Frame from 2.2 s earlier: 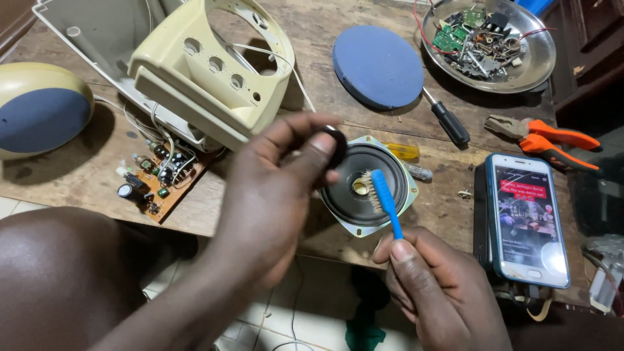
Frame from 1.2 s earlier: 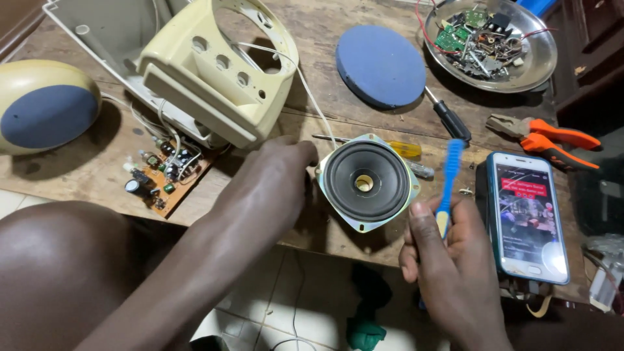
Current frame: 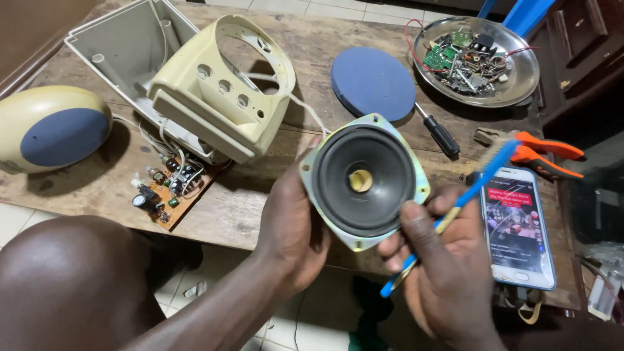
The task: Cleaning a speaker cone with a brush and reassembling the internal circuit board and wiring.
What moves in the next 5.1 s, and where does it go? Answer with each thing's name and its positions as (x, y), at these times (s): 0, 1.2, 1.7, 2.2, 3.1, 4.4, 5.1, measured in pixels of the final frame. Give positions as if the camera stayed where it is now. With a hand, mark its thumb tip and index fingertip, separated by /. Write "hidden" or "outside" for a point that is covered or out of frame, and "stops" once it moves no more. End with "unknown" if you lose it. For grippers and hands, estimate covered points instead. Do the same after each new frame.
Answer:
blue toothbrush: (450, 216) (357, 231) (350, 249) (378, 202) (358, 187) (416, 204) (403, 238)
speaker driver with black cone: (363, 181) (308, 174) (317, 184) (331, 186) (327, 177) (373, 181) (378, 193)
left hand: (317, 141)/(351, 145) (279, 131)/(291, 144) (295, 142)/(307, 150) (307, 149)/(329, 169) (300, 142)/(319, 143) (348, 179)/(342, 163) (343, 183)/(329, 195)
right hand: (411, 207)/(436, 207) (367, 252)/(363, 250) (362, 271)/(357, 258) (342, 243)/(360, 207) (349, 203)/(344, 193) (411, 214)/(410, 212) (395, 245)/(407, 242)

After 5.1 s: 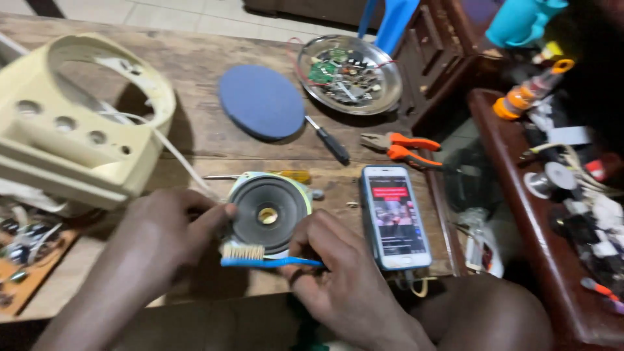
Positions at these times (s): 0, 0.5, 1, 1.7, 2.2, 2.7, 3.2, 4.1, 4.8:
blue toothbrush: (285, 261) (324, 196) (313, 214) (283, 232) stops
speaker driver with black cone: (267, 214) (265, 218) (265, 217) (267, 215) (249, 212) (247, 209) (243, 225) stops
red 9V battery with wire leads: hidden (597, 167) (597, 167) (597, 167) (578, 168) (580, 149) (582, 125) hidden outside
left hand: (233, 209)/(222, 223) (219, 211)/(199, 249) (220, 211)/(217, 235) (222, 213)/(211, 235) (221, 215)/(202, 248) (212, 202)/(196, 229) (192, 204)/(177, 228) (221, 231)/(242, 217) (236, 228)/(240, 230)
right hand: (288, 264)/(297, 259) (320, 230)/(321, 180) (309, 246)/(305, 191) (383, 211)/(367, 184) (576, 174)/(589, 174) unknown

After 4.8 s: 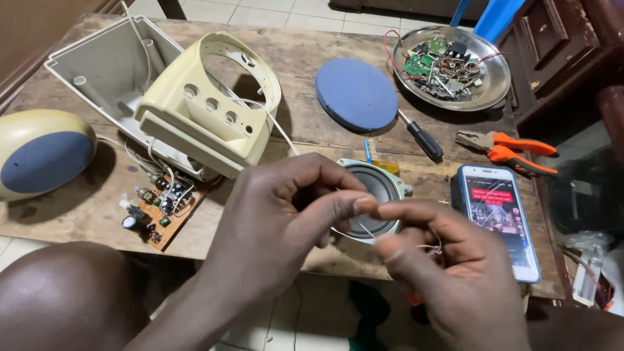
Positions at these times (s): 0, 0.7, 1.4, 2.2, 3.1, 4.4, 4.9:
speaker driver with black cone: (367, 198) (360, 200) (345, 191) (360, 189) (356, 187) (363, 194) (376, 199)
red 9V battery with wire leads: (414, 297) (396, 284) (385, 276) (405, 269) (411, 255) (439, 257) (437, 243)
left hand: (369, 196)/(368, 199) (334, 203)/(317, 215) (326, 172)/(320, 175) (341, 178)/(345, 138) (343, 191)/(357, 146) (362, 192)/(369, 151) (377, 210)/(383, 166)
right hand: (390, 235)/(377, 211) (397, 207)/(403, 222) (373, 206)/(371, 219) (403, 195)/(394, 205) (399, 204)/(398, 202) (448, 205)/(435, 195) (434, 202)/(426, 171)

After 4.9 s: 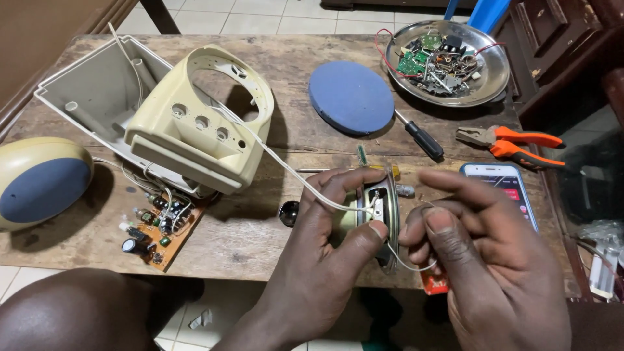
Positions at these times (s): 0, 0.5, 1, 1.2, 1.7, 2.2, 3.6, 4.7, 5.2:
speaker driver with black cone: (374, 214) (382, 225) (380, 226) (380, 226) (383, 225) (383, 223) (351, 186) (377, 219) (376, 218)
red 9V battery with wire leads: (435, 280) hidden hidden hidden hidden hidden (392, 224) hidden hidden
left hand: (376, 227)/(380, 178) (385, 244)/(395, 198) (385, 246)/(393, 197) (383, 245)/(392, 199) (389, 244)/(388, 200) (389, 238)/(391, 206) (316, 174)/(320, 147) (383, 219)/(383, 191) (380, 226)/(383, 191)
right hand: (435, 215)/(425, 181) (421, 207)/(418, 201) (417, 215)/(418, 201) (419, 202)/(415, 204) (424, 203)/(417, 206) (421, 204)/(413, 200) (373, 250)/(387, 190) (416, 208)/(419, 212) (414, 207)/(420, 219)

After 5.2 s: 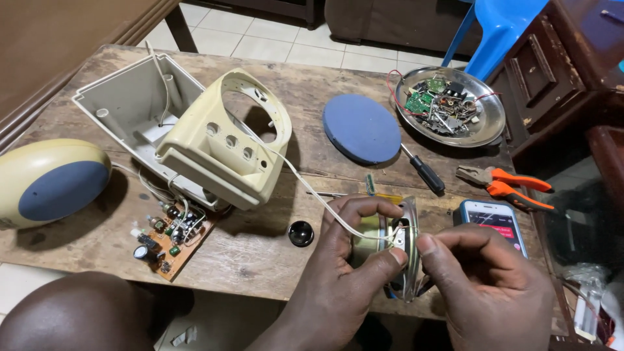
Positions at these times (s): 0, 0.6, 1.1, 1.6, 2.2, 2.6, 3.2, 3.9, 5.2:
speaker driver with black cone: (392, 245) (392, 246) (389, 241) (353, 214) (368, 227) (390, 245) stops
left hand: (396, 252)/(399, 221) (397, 255)/(399, 225) (394, 246)/(395, 223) (355, 215)/(351, 187) (370, 235)/(370, 209) (397, 267)/(403, 238) (394, 266)/(401, 229) (391, 263)/(396, 231) (394, 264)/(398, 235)
right hand: (423, 237)/(428, 248) (420, 237)/(424, 246) (414, 238)/(418, 244) (381, 251)/(385, 255) (399, 251)/(399, 259) (420, 243)/(424, 251) (415, 243)/(420, 253) (416, 244)/(421, 254) (416, 245)/(422, 261)

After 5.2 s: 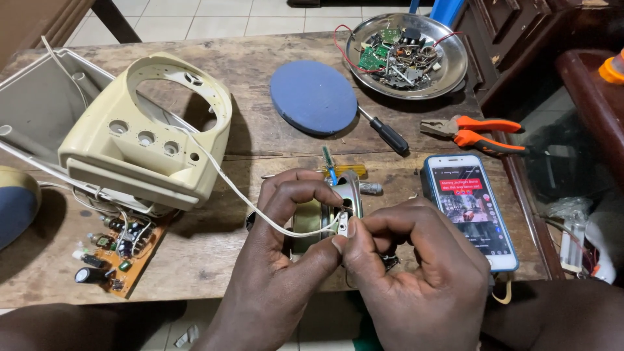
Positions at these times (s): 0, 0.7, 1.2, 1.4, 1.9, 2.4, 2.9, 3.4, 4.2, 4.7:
speaker driver with black cone: (330, 220) (329, 220) (323, 216) (305, 205) (308, 201) (288, 194) (281, 187) (278, 186) (295, 196) (285, 199)
small green circuit board: (373, 58) (373, 58) (373, 58) (373, 58) (373, 58) (365, 50) (374, 53) (368, 37) (372, 165) (362, 181)
left hand: (337, 241)/(336, 209) (336, 241)/(336, 207) (330, 225)/(325, 187) (315, 208)/(306, 174) (309, 192)/(299, 161) (286, 171)/(284, 146) (283, 165)/(281, 141) (280, 164)/(277, 138) (291, 186)/(290, 154) (278, 195)/(296, 148)
right hand: (357, 217)/(364, 234) (357, 217)/(363, 231) (362, 213)/(369, 218) (362, 216)/(375, 200) (395, 129)/(398, 128) (369, 55)/(365, 41) (376, 44)/(373, 31) (378, 24)/(375, 10) (387, 189)/(385, 168) (383, 206)/(378, 185)

